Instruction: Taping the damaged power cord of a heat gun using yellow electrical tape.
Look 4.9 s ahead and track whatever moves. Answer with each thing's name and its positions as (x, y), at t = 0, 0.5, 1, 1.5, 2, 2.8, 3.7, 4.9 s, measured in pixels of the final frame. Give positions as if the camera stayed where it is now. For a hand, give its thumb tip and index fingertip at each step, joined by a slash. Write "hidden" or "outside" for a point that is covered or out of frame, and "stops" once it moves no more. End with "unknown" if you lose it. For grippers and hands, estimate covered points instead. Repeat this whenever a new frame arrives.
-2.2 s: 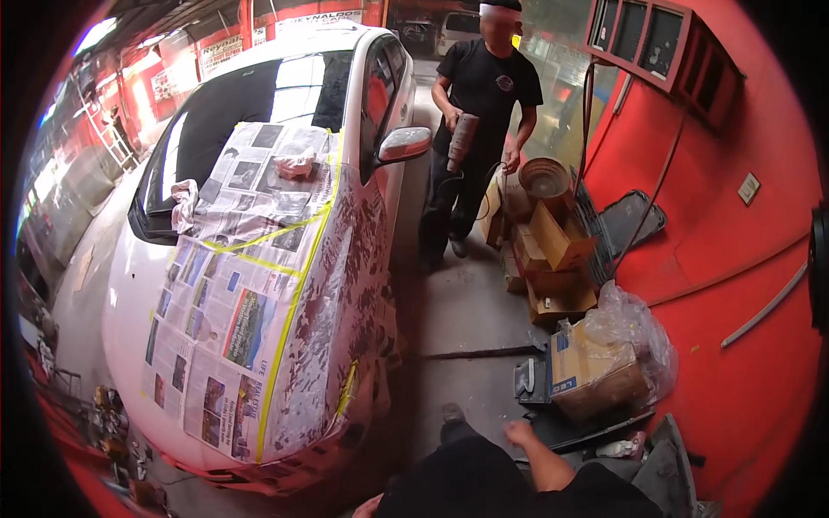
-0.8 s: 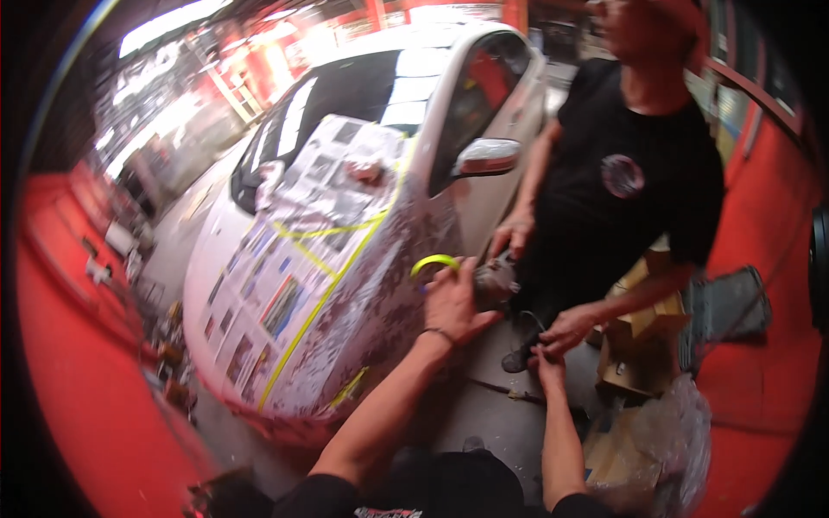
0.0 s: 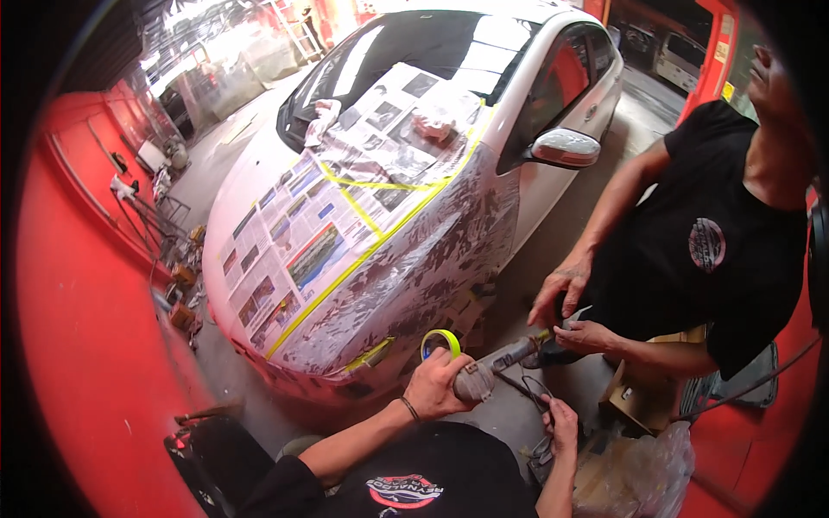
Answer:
gray corded heat gun: (486, 373) (465, 402) (523, 434) (523, 418) (473, 386) (226, 459) outside outside
roll of yellow tape: (440, 347) (471, 376) (516, 407) hidden hidden hidden hidden hidden
left hand: (475, 396)/(474, 365) (460, 428)/(484, 400) (502, 453)/(530, 430) (509, 445)/(503, 442) (440, 413)/(436, 408) (263, 462)/(259, 463) outside outside
right hand: (553, 401)/(544, 398) (518, 430)/(517, 401) (522, 484)/(536, 477) (481, 460)/(496, 457) (516, 471)/(520, 471) (591, 447)/(592, 439) (423, 426)/(423, 426) outside

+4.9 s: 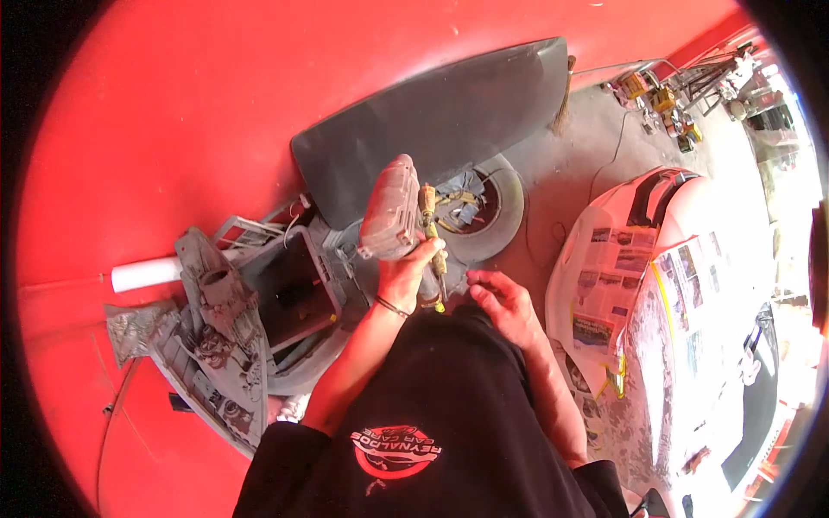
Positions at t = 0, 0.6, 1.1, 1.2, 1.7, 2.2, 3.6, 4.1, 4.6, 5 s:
gray corded heat gun: (392, 215) (443, 161) (497, 117) (519, 117) (578, 144) (637, 253) (621, 503) (599, 502) (587, 482) (559, 471)
roll of yellow tape: hidden hidden (571, 181) (582, 185) (613, 209) (637, 316) outside hidden hidden hidden
left hand: (438, 242)/(423, 235) (498, 184)/(494, 191) (510, 88)/(522, 113) (530, 96)/(539, 120) (587, 131)/(595, 148) (647, 251)/(644, 263) outside (582, 511)/(581, 509) (580, 490)/(574, 492) (553, 482)/(546, 477)
right hand: (475, 295)/(472, 279) (573, 206)/(561, 204) (604, 279)/(592, 247) (605, 278)/(595, 247) (608, 282)/(613, 267) (588, 356)/(611, 353) outside outside outside outside

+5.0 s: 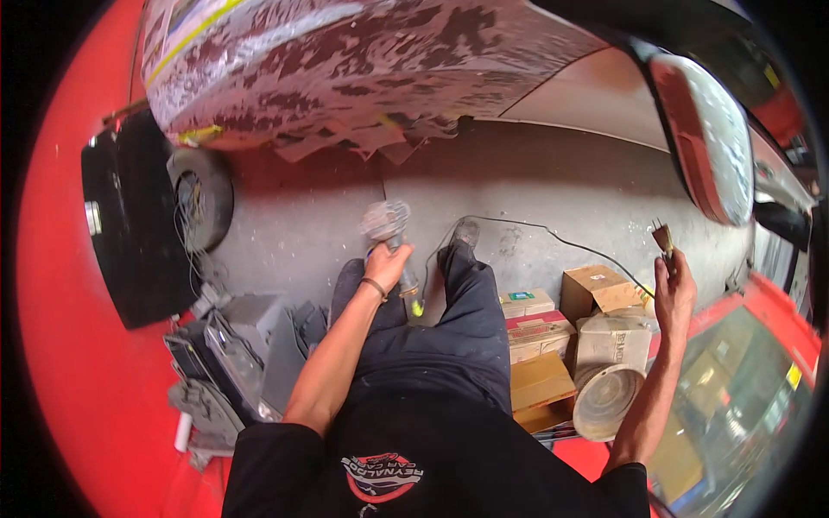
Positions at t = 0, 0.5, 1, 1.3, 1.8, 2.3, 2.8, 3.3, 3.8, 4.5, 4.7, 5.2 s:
gray corded heat gun: (389, 227) (427, 188) (398, 173) (398, 176) (400, 183) (397, 183) (425, 193) (412, 196) (398, 200) (403, 188) stops
roll of yellow tape: hidden hidden hidden hidden hidden (418, 191) (429, 178) (419, 184) stops
left hand: (408, 246)/(405, 247) (431, 200)/(435, 202) (400, 180)/(408, 179) (396, 183)/(402, 183) (413, 195)/(407, 206) (420, 207)/(422, 205) (430, 203)/(437, 190) (420, 198)/(428, 192) (419, 200)/(423, 194) (422, 214)/(421, 208) stops
right hand: (660, 263)/(668, 251) (536, 211)/(537, 202) (513, 171)/(512, 167) (520, 173)/(518, 166) (492, 169)/(491, 161) (453, 200)/(448, 194) (449, 194)/(448, 186) (435, 195)/(434, 192) (432, 193)/(431, 192) (434, 214)/(434, 208) (451, 212)/(453, 210) (440, 207)/(442, 216)

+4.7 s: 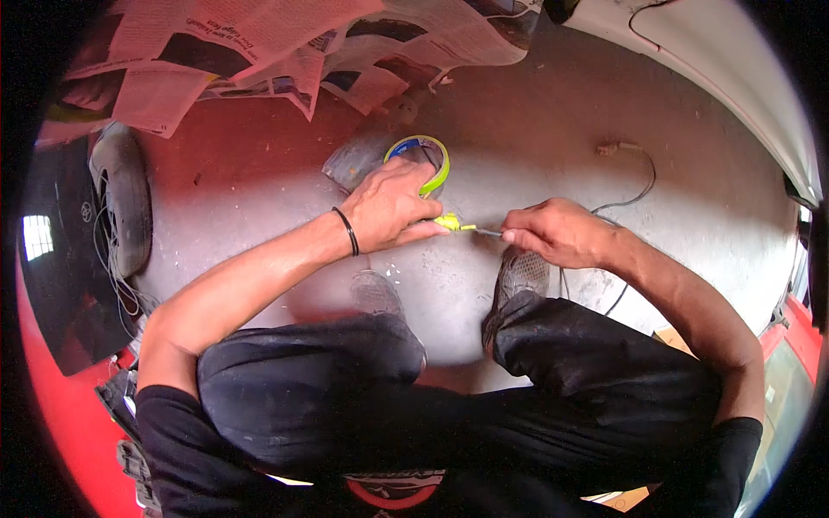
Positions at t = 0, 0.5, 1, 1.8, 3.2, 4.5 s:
gray corded heat gun: (363, 162) (373, 162) (364, 130) (361, 139) (380, 184) (380, 184)
roll of yellow tape: (417, 166) (420, 173) (422, 151) (419, 159) (460, 169) (449, 136)
left hand: (439, 239)/(434, 218) (435, 238)/(435, 217) (442, 234)/(444, 206) (440, 226)/(438, 204) (428, 201)/(437, 147) (435, 198)/(435, 176)
right hand: (509, 247)/(510, 239) (476, 228)/(477, 250) (487, 221)/(481, 220) (495, 226)/(494, 215) (456, 160)/(460, 182) (444, 167)/(438, 120)

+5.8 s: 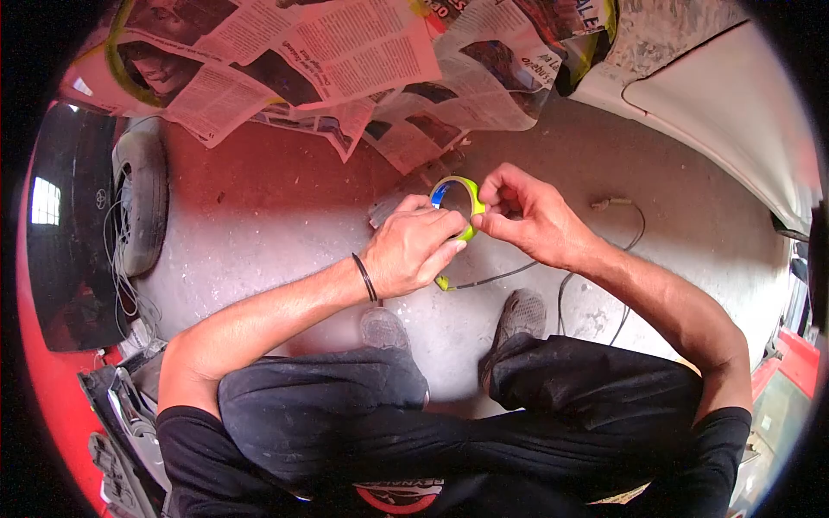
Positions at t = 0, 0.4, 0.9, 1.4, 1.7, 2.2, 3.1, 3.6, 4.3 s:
roll of yellow tape: (457, 208) (459, 220) (449, 199) (467, 238) (452, 222) (455, 224) (420, 187) (435, 172) (511, 210)
strip of yellow tape: hidden hidden hidden hidden hidden hidden (480, 210) (473, 198) (587, 184)
left hand: (459, 251)/(456, 241) (460, 259)/(465, 247) (449, 233)/(453, 220) (458, 270)/(463, 256) (442, 236)/(444, 232) (455, 240)/(454, 238) (434, 212)/(422, 203) (453, 215)/(438, 208) (498, 232)/(494, 227)
right hand: (479, 224)/(481, 206) (485, 232)/(485, 213) (472, 203)/(477, 185) (490, 222)/(496, 217) (490, 230)/(493, 221) (479, 224)/(484, 207) (522, 218)/(526, 211) (462, 206)/(457, 161) (575, 176)/(573, 175)

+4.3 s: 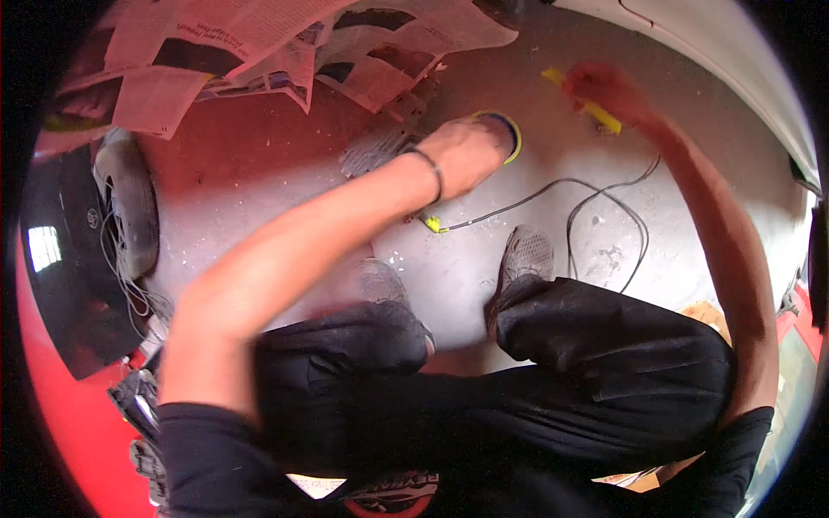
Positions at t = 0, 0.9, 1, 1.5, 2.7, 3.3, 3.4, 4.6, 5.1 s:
gray corded heat gun: (378, 146) (366, 156) (367, 156) (393, 153) (369, 173) (364, 168) (361, 165) (401, 253) (404, 251)
roll of yellow tape: (494, 137) (470, 128) stops
strip of yellow tape: (583, 101) (493, 158) (491, 157) (486, 200) (469, 257) (503, 164) (520, 147) (523, 213) (509, 204)
left hand: (482, 165)/(477, 159) (418, 227)/(423, 222) (422, 225)/(428, 219) (442, 209)/(444, 199) (446, 254)/(437, 247) (464, 236)/(465, 233) (469, 223)/(469, 224) (495, 218)/(490, 214) (493, 236)/(488, 231)
right hand: (566, 93)/(564, 92) (509, 166)/(514, 158) (509, 164)/(515, 158) (498, 200)/(509, 191) (479, 266)/(477, 251) (514, 180)/(521, 170) (532, 167)/(538, 161) (524, 206)/(519, 208) (519, 201)/(509, 195)

